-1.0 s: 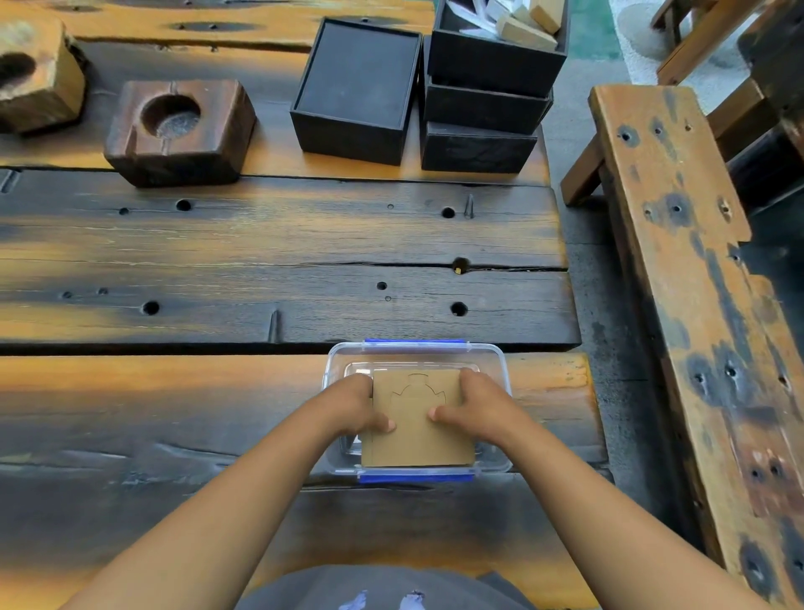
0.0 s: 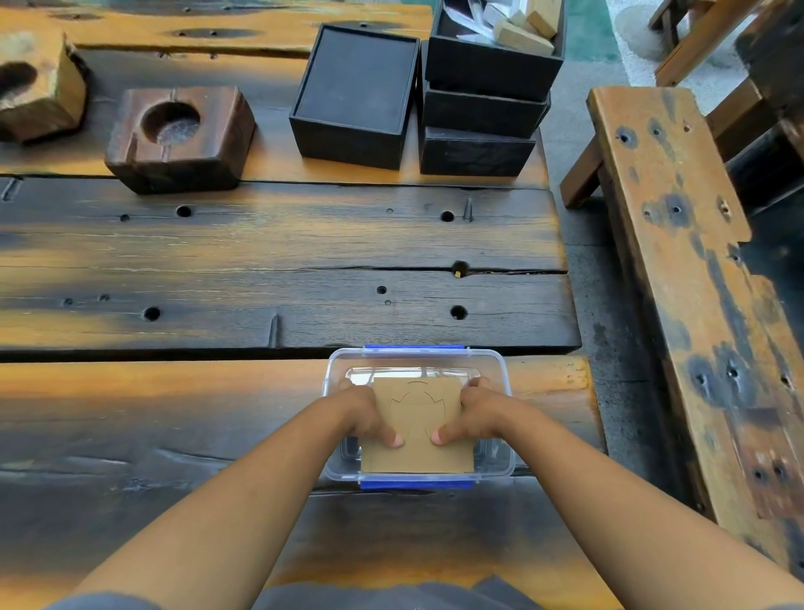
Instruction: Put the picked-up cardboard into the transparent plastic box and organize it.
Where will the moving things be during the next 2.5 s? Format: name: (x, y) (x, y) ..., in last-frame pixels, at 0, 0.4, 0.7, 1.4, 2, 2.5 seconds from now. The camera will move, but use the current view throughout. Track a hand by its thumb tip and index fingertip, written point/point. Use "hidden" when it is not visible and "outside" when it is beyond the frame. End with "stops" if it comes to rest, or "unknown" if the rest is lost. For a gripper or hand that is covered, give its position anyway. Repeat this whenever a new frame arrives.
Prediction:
left hand: (405, 437)/(374, 404) (405, 444)/(375, 406) (406, 437)/(370, 399) (406, 430)/(380, 419) (411, 412)/(378, 363) (406, 416)/(389, 382)
right hand: (429, 435)/(459, 395) (429, 437)/(456, 397) (428, 435)/(459, 396) (431, 436)/(458, 392) (425, 411)/(453, 365) (420, 418)/(440, 377)

